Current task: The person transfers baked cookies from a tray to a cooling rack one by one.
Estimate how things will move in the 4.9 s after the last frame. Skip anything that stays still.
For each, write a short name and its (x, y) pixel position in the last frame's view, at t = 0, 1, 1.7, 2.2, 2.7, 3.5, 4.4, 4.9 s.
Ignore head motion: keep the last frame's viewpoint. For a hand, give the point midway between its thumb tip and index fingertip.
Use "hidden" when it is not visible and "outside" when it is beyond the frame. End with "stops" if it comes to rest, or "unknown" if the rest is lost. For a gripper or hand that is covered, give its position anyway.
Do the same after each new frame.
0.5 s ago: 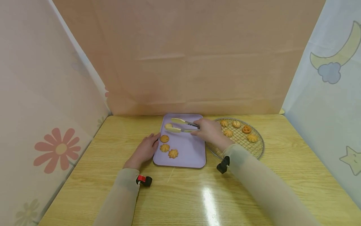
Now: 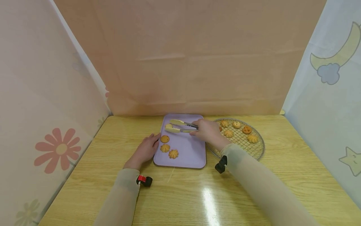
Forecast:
metal tongs with yellow tips: (184, 127) (184, 128) (186, 126) (193, 125) (201, 127) (216, 130) (234, 131) (243, 135)
pale round cookie: (169, 126) (169, 126) (171, 124) (177, 122) (183, 123) (197, 125) (213, 126) (222, 130)
right hand: (193, 130) (193, 130) (196, 129) (204, 129) (212, 132) (230, 136) (249, 139) (259, 142)

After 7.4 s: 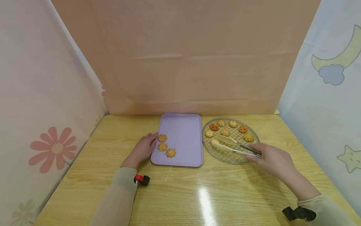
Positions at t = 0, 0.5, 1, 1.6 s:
metal tongs with yellow tips: (237, 146) (236, 142) (225, 137) hidden
right hand: (251, 154) (250, 150) (236, 143) unknown

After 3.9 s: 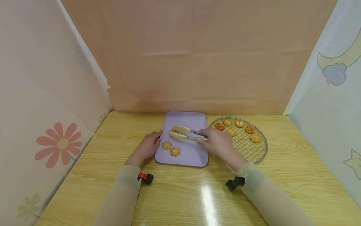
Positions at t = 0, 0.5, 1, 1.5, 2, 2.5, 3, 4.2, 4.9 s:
metal tongs with yellow tips: (189, 134) (187, 135) (188, 133) (188, 133) (189, 131) (197, 130) (209, 132) (246, 134) (260, 140)
golden brown round cookie: (173, 132) (173, 132) (174, 130) (174, 130) (175, 128) (180, 125) (192, 126) (227, 126) (239, 130)
right hand: (200, 139) (199, 138) (199, 138) (199, 138) (201, 137) (209, 135) (224, 138) (263, 143) (277, 149)

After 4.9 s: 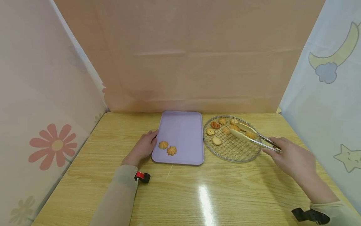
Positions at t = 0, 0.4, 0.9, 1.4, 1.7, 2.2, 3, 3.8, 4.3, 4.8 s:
metal tongs with yellow tips: (254, 137) (257, 140) (256, 142) (256, 143) (256, 143) (256, 142) (246, 135) (221, 136) (203, 138) (196, 144)
golden brown round cookie: (234, 129) (238, 132) (237, 134) stops
right hand: (271, 146) (273, 150) (273, 151) (273, 151) (272, 151) (272, 151) (261, 145) (234, 142) (218, 144) (209, 147)

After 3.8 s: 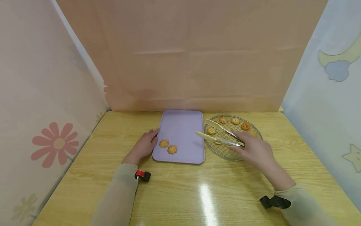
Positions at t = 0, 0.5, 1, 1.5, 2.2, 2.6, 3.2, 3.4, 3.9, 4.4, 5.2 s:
metal tongs with yellow tips: (222, 135) (205, 137) (197, 144) (193, 147) (191, 149) (191, 149) (191, 149) (191, 149) (192, 148) (193, 145) (214, 138)
flower-shaped cookie: (173, 149) (173, 149) (173, 149) (173, 149) (173, 149) (172, 148) (172, 148) (173, 148) (173, 147) (175, 144) (193, 134)
right hand: (235, 141) (219, 143) (210, 146) (207, 150) (205, 152) (205, 152) (205, 151) (205, 151) (205, 151) (208, 148) (229, 143)

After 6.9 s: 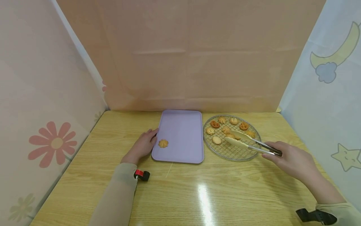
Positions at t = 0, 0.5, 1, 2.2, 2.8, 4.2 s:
metal tongs with yellow tips: (252, 144) (250, 147) (251, 148) (250, 145) (239, 137) (195, 139)
right hand: (269, 151) (268, 154) (268, 154) (268, 153) (256, 144) (209, 144)

